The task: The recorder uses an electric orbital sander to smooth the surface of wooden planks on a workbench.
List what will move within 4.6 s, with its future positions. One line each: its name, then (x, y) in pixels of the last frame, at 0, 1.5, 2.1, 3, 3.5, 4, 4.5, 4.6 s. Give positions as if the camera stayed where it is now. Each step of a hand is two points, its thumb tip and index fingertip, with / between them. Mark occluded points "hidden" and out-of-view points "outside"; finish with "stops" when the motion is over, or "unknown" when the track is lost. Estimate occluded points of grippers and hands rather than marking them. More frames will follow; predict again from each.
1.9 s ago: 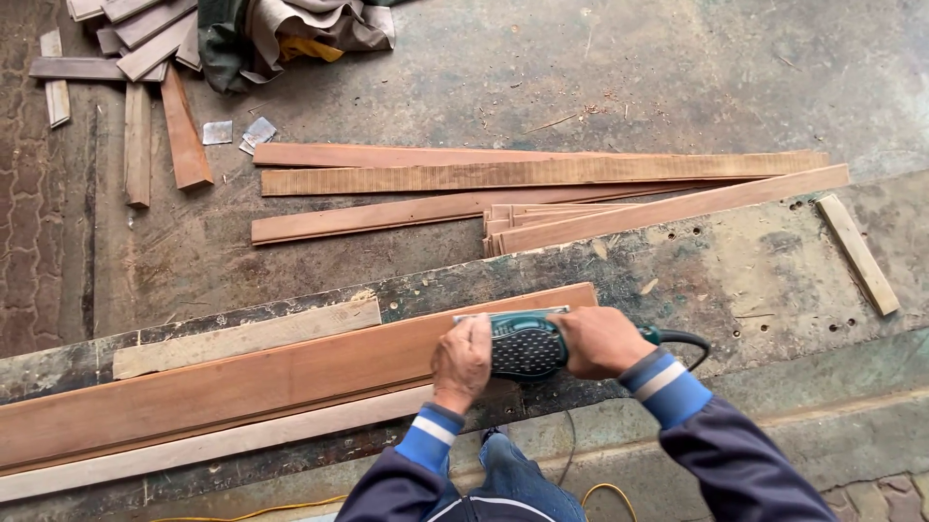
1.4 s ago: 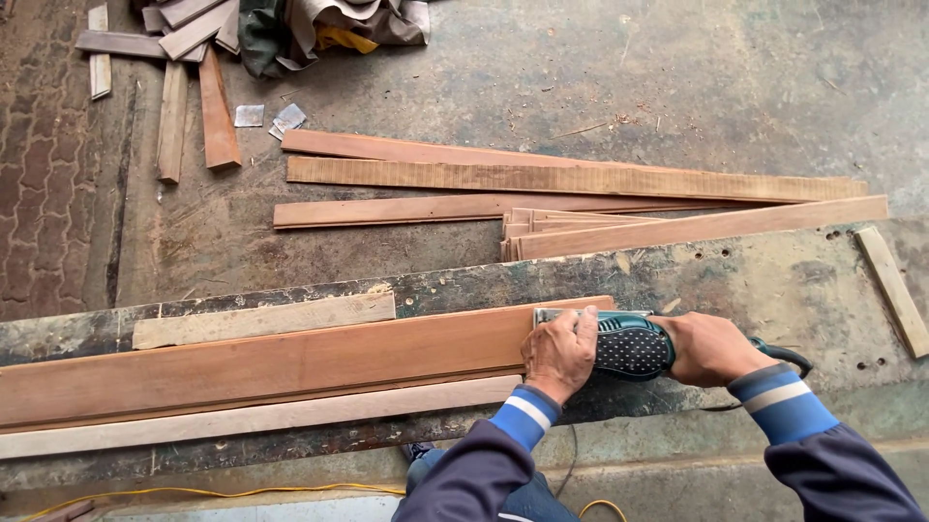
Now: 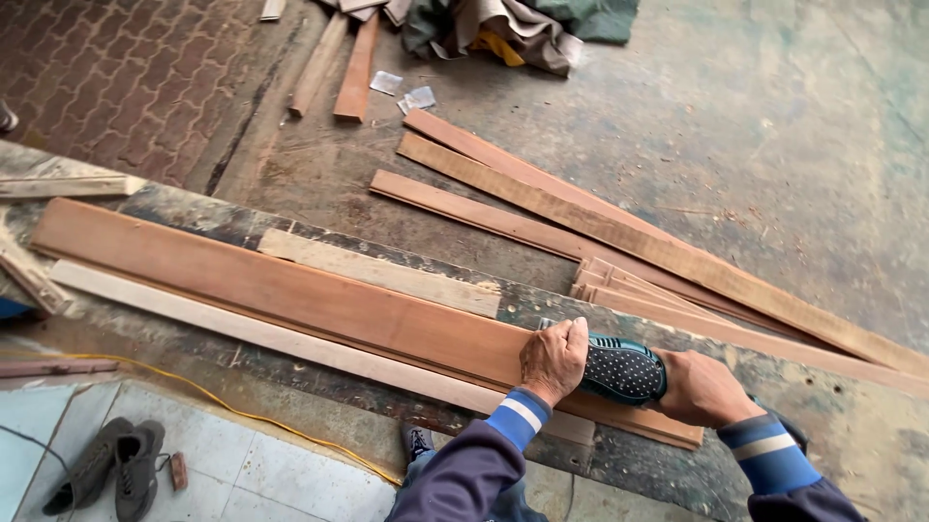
teal and black electric orbital sander: (618, 370) (387, 301) (340, 298) (435, 349) (407, 334) (424, 334) (530, 367) (550, 376)
left hand: (579, 317)/(577, 339) (344, 254)/(357, 281) (310, 265)/(313, 273) (389, 302)/(397, 322) (369, 288)/(371, 319) (388, 289)/(393, 302) (499, 309)/(495, 342) (516, 318)/(512, 348)
right hand: (646, 395)/(635, 359) (406, 328)/(420, 300) (362, 322)/(374, 303) (459, 375)/(468, 344) (429, 358)/(439, 332) (448, 357)/(458, 332) (552, 397)/(554, 352) (571, 407)/(576, 366)

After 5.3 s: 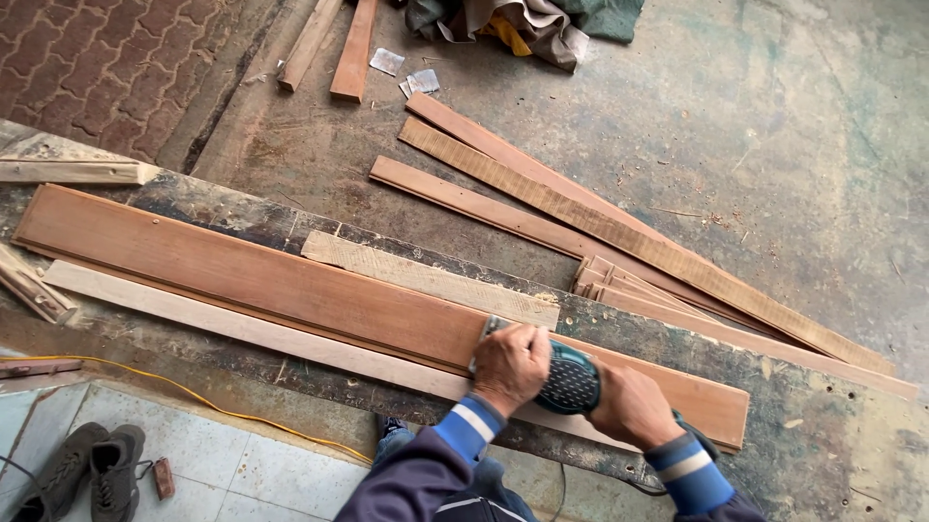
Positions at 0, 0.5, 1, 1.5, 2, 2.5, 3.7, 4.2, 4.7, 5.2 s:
teal and black electric orbital sander: (563, 378) (498, 367) (567, 380) (666, 408) (641, 408) (593, 388) (797, 464) (726, 446) (809, 434) (713, 417)
left hand: (542, 328)/(536, 352) (473, 313)/(466, 339) (542, 325)/(536, 347) (650, 356)/(637, 374) (626, 355)/(617, 376) (578, 335)/(567, 356) (777, 417)/(771, 443) (703, 397)/(696, 426) (785, 388)/(777, 412) (672, 378)/(674, 405)
right hand: (589, 403)/(587, 370) (535, 387)/(528, 358) (586, 403)/(584, 364) (673, 435)/(676, 398) (660, 432)/(656, 394) (622, 409)/(613, 379) (800, 480)/(794, 446) (737, 467)/(723, 419) (804, 457)/(805, 423) (730, 446)/(725, 405)

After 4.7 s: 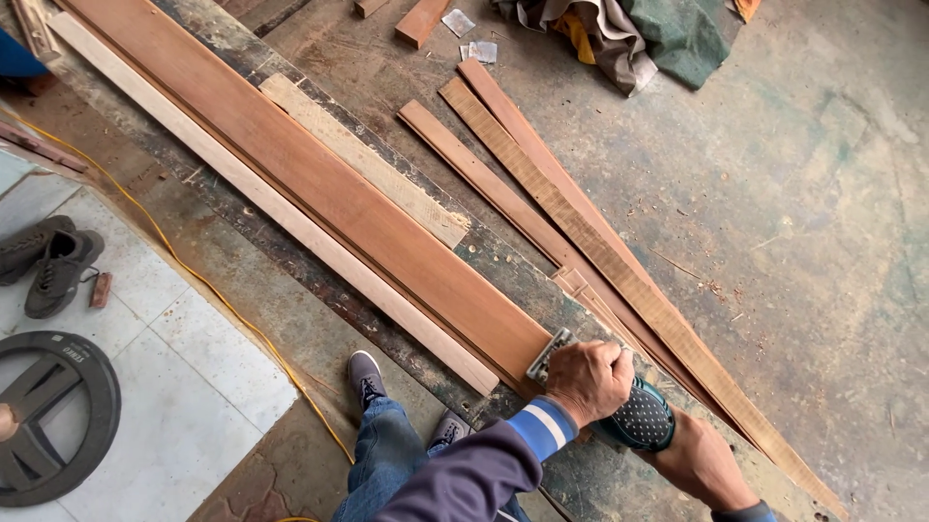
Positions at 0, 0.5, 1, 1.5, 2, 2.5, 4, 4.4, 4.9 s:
teal and black electric orbital sander: (636, 413) (550, 360) (436, 256) (328, 165) (307, 146) (275, 112) (324, 154) (283, 107) (339, 166)
left hand: (622, 348)/(609, 373) (521, 296)/(517, 330) (394, 184)/(390, 225) (293, 102)/(298, 146) (267, 77)/(272, 125) (249, 46)/(253, 80) (306, 89)/(300, 114) (263, 43)/(257, 73) (320, 102)/(309, 128)
right hand: (627, 443)/(648, 418) (558, 397)/(575, 365) (454, 301)/(478, 271) (332, 204)/(362, 188) (311, 181)/(339, 163) (279, 143)/(309, 128) (324, 186)/(358, 171) (283, 143)/(321, 124) (339, 198)/(371, 180)

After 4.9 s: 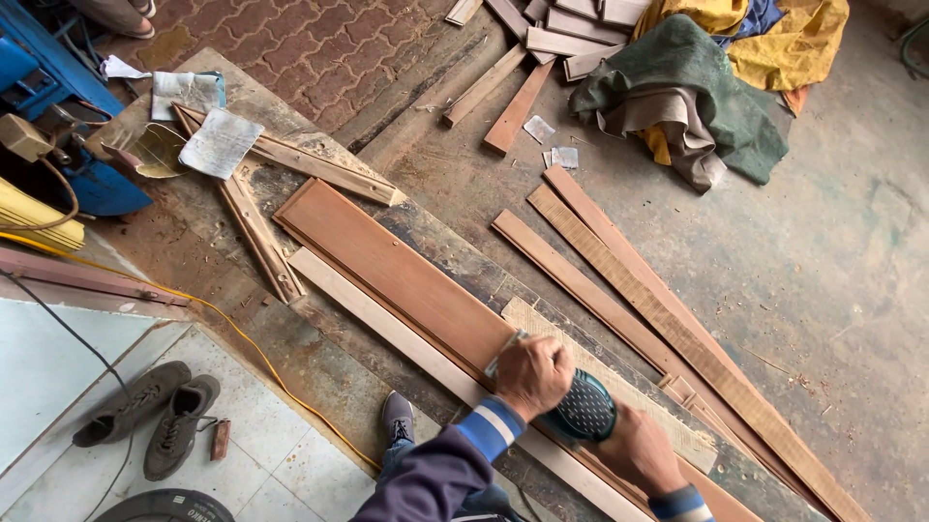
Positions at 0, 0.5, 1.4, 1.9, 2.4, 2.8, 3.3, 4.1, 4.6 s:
teal and black electric orbital sander: (581, 406) (592, 414) (587, 439) (689, 517) (674, 498) (618, 443) (535, 362) (412, 237) (357, 186)
left hand: (561, 344)/(550, 369) (571, 353)/(560, 375) (568, 378)/(559, 405) (692, 470)/(669, 483) (671, 448)/(658, 455) (612, 390)/(599, 403) (521, 303)/(509, 321) (382, 177)/(385, 207) (318, 121)/(326, 147)
right hand: (579, 436)/(597, 406) (589, 446)/(606, 419) (591, 472)/(603, 429) outside/(686, 472) outside/(671, 459) (623, 474)/(629, 432) (544, 387)/(558, 365) (423, 270)/(444, 244) (371, 218)/(396, 198)

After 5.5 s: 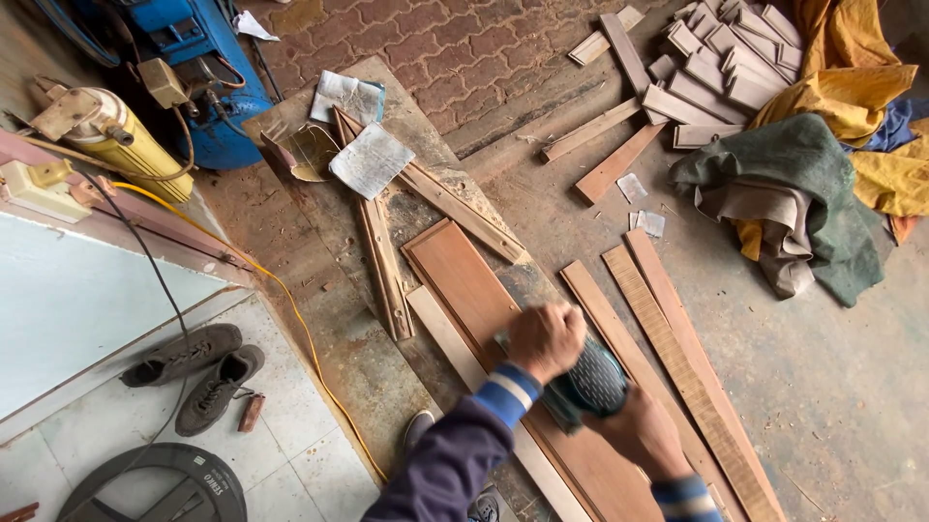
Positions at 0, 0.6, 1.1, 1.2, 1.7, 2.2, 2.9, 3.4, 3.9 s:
teal and black electric orbital sander: (588, 378) (636, 503) (548, 392) (527, 361) (431, 245) (501, 283) (560, 335) (628, 456) (539, 400)
left hand: (567, 307)/(561, 334) (631, 440)/(618, 465) (531, 320)/(524, 349) (507, 291)/(501, 320) (415, 181)/(411, 211) (479, 214)/(475, 242) (548, 268)/(535, 294) (614, 376)/(599, 405) (537, 325)/(521, 352)
right hand: (584, 417)/(604, 398) (616, 512)/(634, 474) (549, 432)/(571, 407) (525, 401)/(548, 378) (442, 283)/(470, 266) (500, 321)/(519, 299) (559, 380)/(578, 377) unknown

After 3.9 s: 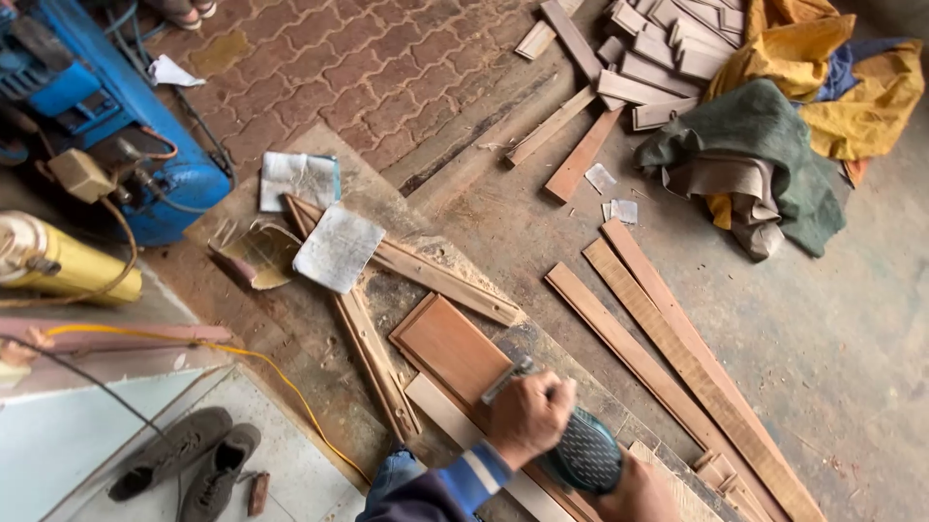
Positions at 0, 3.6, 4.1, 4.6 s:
teal and black electric orbital sander: (581, 449) hidden hidden (617, 477)
left hand: (563, 378)/(553, 408) (517, 273)/(528, 273) (537, 289)/(542, 296) (633, 420)/(614, 430)

